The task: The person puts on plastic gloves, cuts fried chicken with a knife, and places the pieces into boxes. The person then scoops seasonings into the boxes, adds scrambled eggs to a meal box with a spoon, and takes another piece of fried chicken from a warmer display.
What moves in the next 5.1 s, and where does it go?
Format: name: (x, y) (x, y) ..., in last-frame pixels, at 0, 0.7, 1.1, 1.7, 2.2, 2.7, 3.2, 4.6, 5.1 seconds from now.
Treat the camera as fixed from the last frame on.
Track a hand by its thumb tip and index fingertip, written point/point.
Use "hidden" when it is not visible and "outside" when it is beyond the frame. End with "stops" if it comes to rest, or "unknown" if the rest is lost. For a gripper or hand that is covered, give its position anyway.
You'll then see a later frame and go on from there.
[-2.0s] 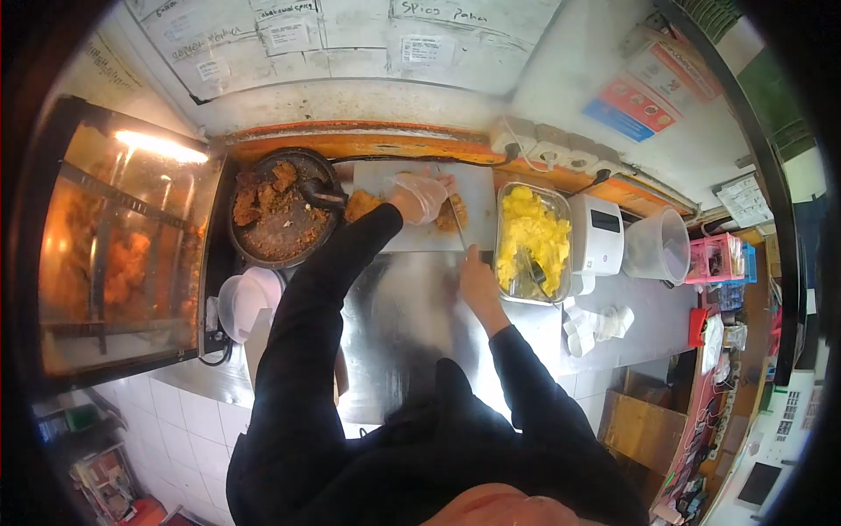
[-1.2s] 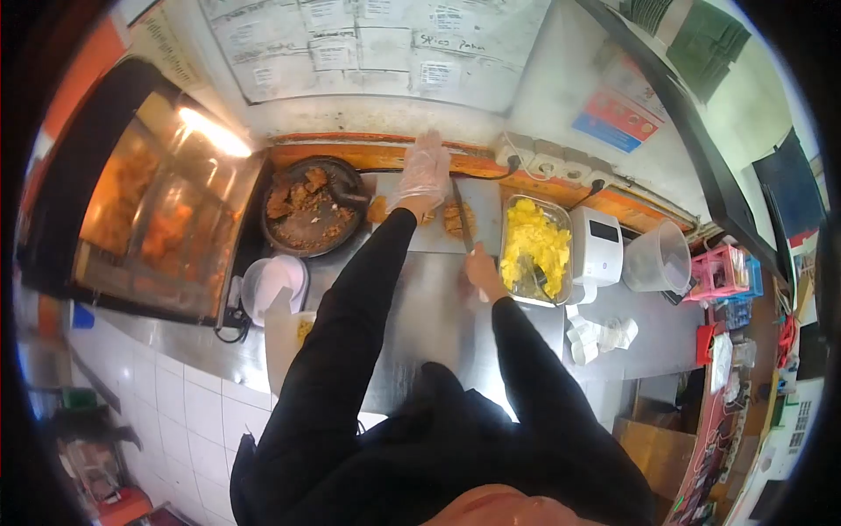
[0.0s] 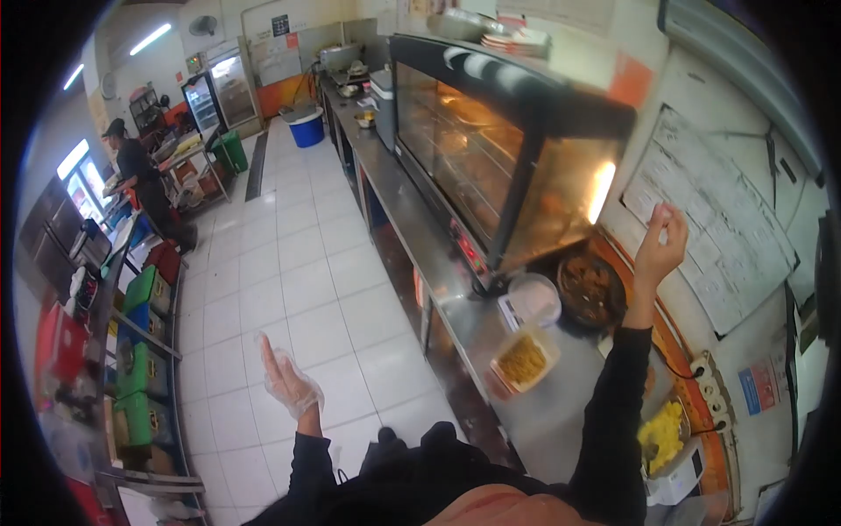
stack of brown paper boxes: hidden hidden hidden (436, 22) (432, 17) (404, 21) (423, 18) (416, 15) hidden
left hand: (285, 356)/(267, 338) (306, 188)/(304, 179) (289, 176)/(282, 173) (318, 127)/(319, 125) (324, 135)/(327, 133) (322, 140)/(324, 136) (316, 147)/(317, 143) (317, 151)/(319, 144) (334, 147)/(338, 142)
right hand: (653, 213)/(663, 205) outside (426, 2)/outside (430, 13)/(433, 13) outside (408, 14)/(406, 13) (425, 1)/outside outside (358, 25)/(355, 21)

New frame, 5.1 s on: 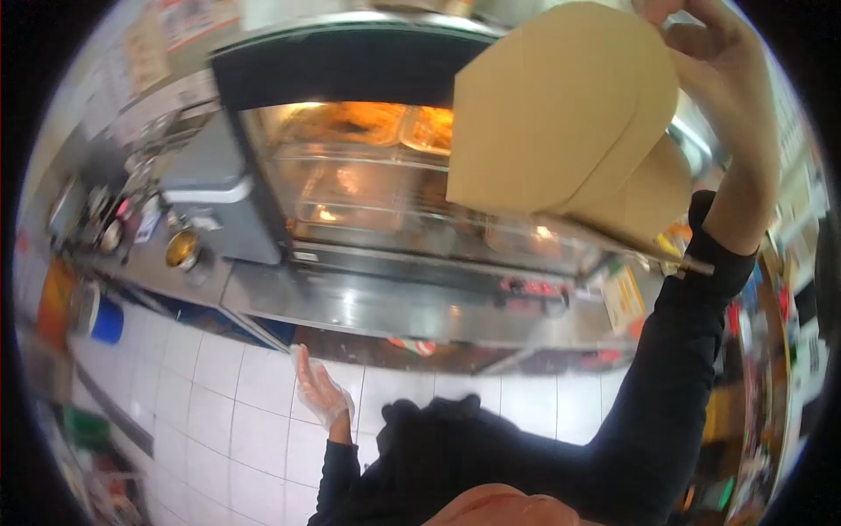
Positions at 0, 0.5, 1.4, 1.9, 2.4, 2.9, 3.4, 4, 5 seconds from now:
sliced fried chicken piece: hidden hidden (644, 239) (644, 239) (646, 243) (647, 234) (675, 288) stops
sliced fried chicken piece: hidden hidden (627, 227) (627, 227) (627, 227) (627, 227) (627, 227) (632, 225) (696, 261)
brown paper box: (568, 131) (740, 311) (677, 309) (699, 286) (690, 293) (682, 286) stops
brown paper box: (568, 164) (731, 319) (664, 319) (680, 298) stops
left hand: (322, 367)/(304, 351) (583, 332)/(576, 312) (686, 256)/(678, 244) (696, 251)/(692, 241) (657, 245)/(657, 232) (664, 237)/(660, 233) (685, 259)/(682, 252) (646, 232)/(642, 220) (694, 272)/(691, 263)
right hand: (627, 35)/(660, 29) (756, 300)/(762, 296) (690, 300)/(689, 300) (710, 279)/(710, 279) (700, 290)/(700, 291) (692, 283)/(692, 286) (693, 285)/(693, 286) (702, 279)/(701, 279) (707, 286)/(705, 289)

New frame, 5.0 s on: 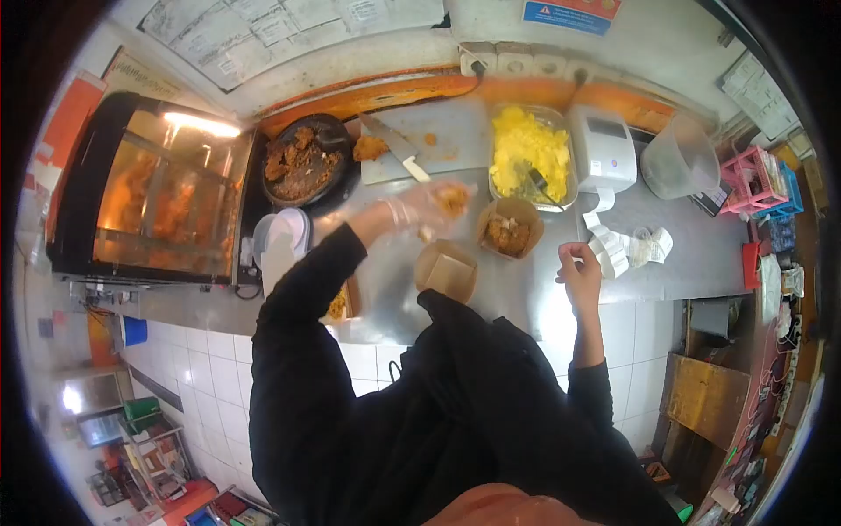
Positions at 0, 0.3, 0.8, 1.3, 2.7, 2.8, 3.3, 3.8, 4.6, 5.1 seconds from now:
sliced fried chicken piece: (451, 199) (448, 281) (447, 285) (447, 285) (447, 285) (453, 298) (419, 311) (207, 402) (143, 349) (125, 363)
brown paper box: (509, 229) (509, 229) (509, 229) (509, 229) (507, 230) (505, 230) (476, 239) (238, 326) (158, 302) (126, 326)
brown paper box: (445, 272) (445, 272) (445, 272) (445, 272) (463, 278) (461, 283) (431, 286) (228, 382) (153, 344) (129, 356)
left hand: (453, 227)/(467, 197) (455, 272)/(466, 244) (430, 143)/(432, 140) (446, 238)/(452, 227) (322, 270)/(328, 255) (304, 298)/(310, 279) (226, 408)/(228, 387) (224, 491)/(225, 484) (154, 401)/(157, 398) (158, 429)/(161, 429)
right hand: (563, 249)/(563, 252) (545, 272)/(544, 268) (508, 345)/(508, 329) (523, 315)/(527, 299) (494, 277)/(500, 251) (492, 268)/(496, 241) (456, 262)/(468, 253) (222, 357)/(229, 354) (149, 325)/(152, 321) (125, 345)/(126, 341)

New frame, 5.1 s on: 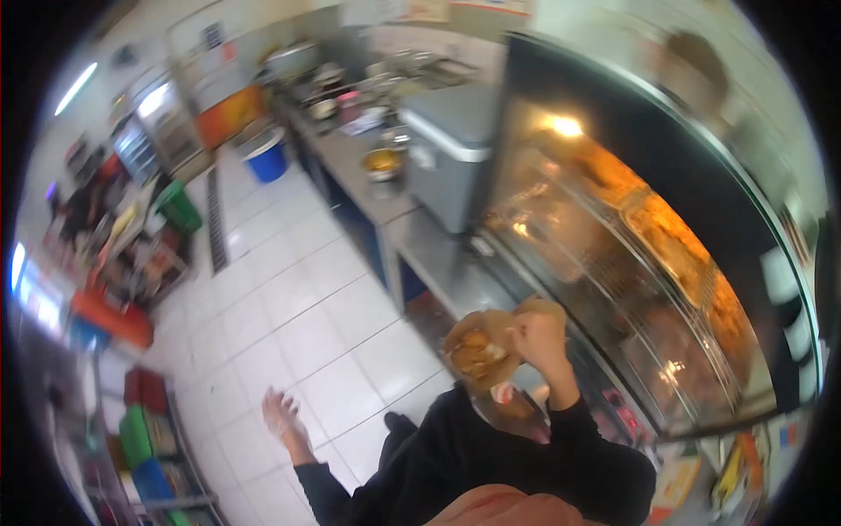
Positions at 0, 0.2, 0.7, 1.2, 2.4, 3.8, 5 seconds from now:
sliced fried chicken piece: (473, 351) (404, 298) (321, 190) (336, 151) stops
brown paper box: (540, 318) (454, 269) (353, 162) (362, 131) stops
brown paper box: (480, 347) (407, 291) (323, 185) (335, 146) stops
plastic tub of green seasoning: hidden hidden (405, 91) (405, 91) (375, 74) (309, 102) (333, 109)
clear tub lid with grey clips: hidden hidden hidden (400, 85) (373, 71) (355, 136) (355, 136)
left hand: (274, 395)/(270, 390) (241, 366)/(243, 366) (269, 197)/(270, 199) (280, 153)/(281, 156) (340, 89)/(348, 94) (298, 93)/(314, 95) (318, 94)/(332, 100)
right hand: (506, 331)/(514, 331) (430, 275)/(442, 274) (333, 164)/(340, 164) (345, 133)/(348, 134) (357, 74)/(365, 58) (413, 84)/(415, 85) (328, 90)/(335, 89)

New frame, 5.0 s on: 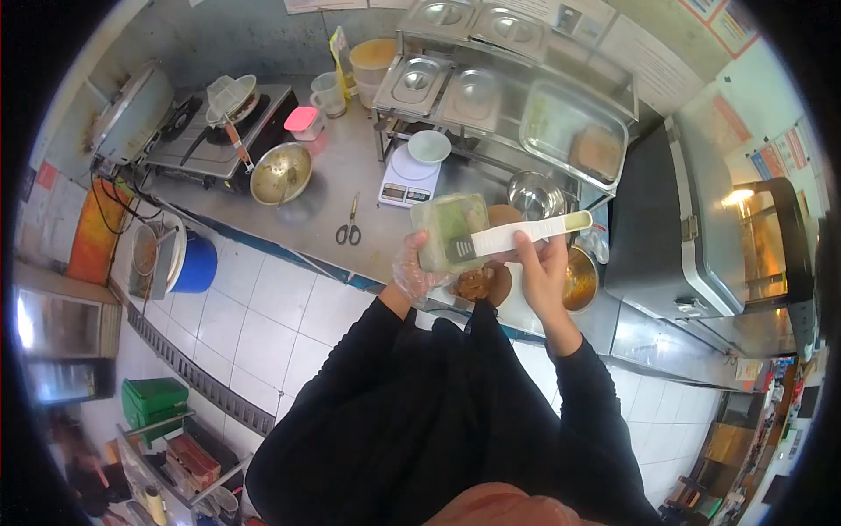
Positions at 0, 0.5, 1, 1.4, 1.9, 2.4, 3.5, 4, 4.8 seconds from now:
plastic tub of green seasoning: (451, 231) (458, 231) (413, 228) (411, 232) (456, 248) (458, 249) (425, 271) (381, 229) (280, 194)
white measuring spoon: (520, 235) (534, 237) (518, 282) (504, 303) (533, 265) (539, 256) (513, 299) (628, 176) hidden
left hand: (416, 228)/(449, 214) (420, 222)/(466, 215) (379, 225)/(416, 211) (372, 231)/(413, 215) (422, 243)/(451, 230) (423, 243)/(461, 232) (392, 278)/(422, 252) (345, 234)/(381, 211) (248, 199)/(282, 184)
right hand: (517, 236)/(523, 222) (551, 236)/(547, 228) (522, 287)/(524, 280) (512, 310)/(510, 300) (529, 271)/(534, 264) (547, 254)/(546, 247) (513, 308)/(513, 298) (620, 175)/(627, 172) (525, 114)/(533, 117)

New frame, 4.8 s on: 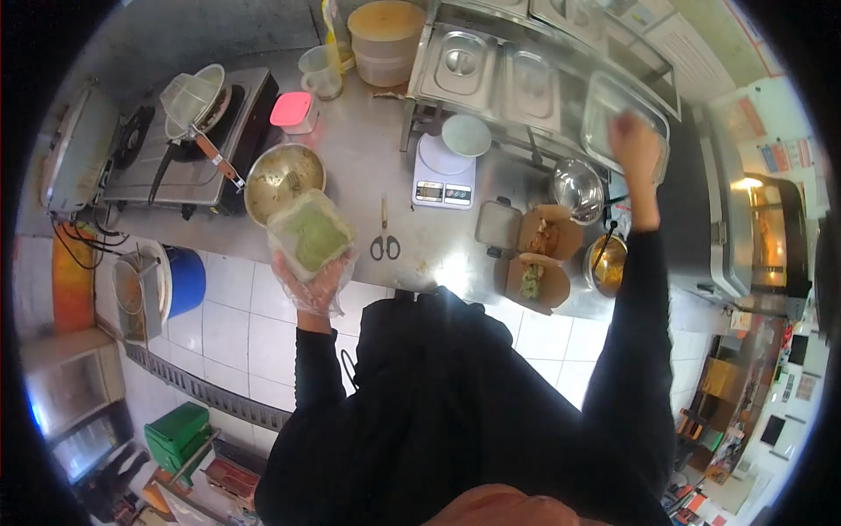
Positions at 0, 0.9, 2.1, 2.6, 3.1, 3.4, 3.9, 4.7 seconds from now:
plastic tub of green seasoning: (311, 234) (407, 214) (542, 239) (624, 229) (618, 236) (613, 231) (616, 132) (626, 138)
clear tub lid with grey clips: (498, 225) (450, 213) (562, 242) (646, 230) (637, 236) (636, 233) (620, 130) (626, 135)
left hand: (273, 254)/(307, 217) (367, 214)/(408, 197) (521, 216)/(557, 212) (611, 204)/(631, 205) (609, 215)/(628, 207) (598, 202)/(620, 204) (514, 212)/(547, 202) (457, 252)/(484, 230)
right hand: (605, 127)/(612, 130) (450, 253)/(422, 166) (564, 292)/(568, 192) (640, 281)/(658, 194) (626, 284)/(648, 200) (631, 279)/(643, 193) (619, 167)/(620, 101) (662, 185)/(674, 132)

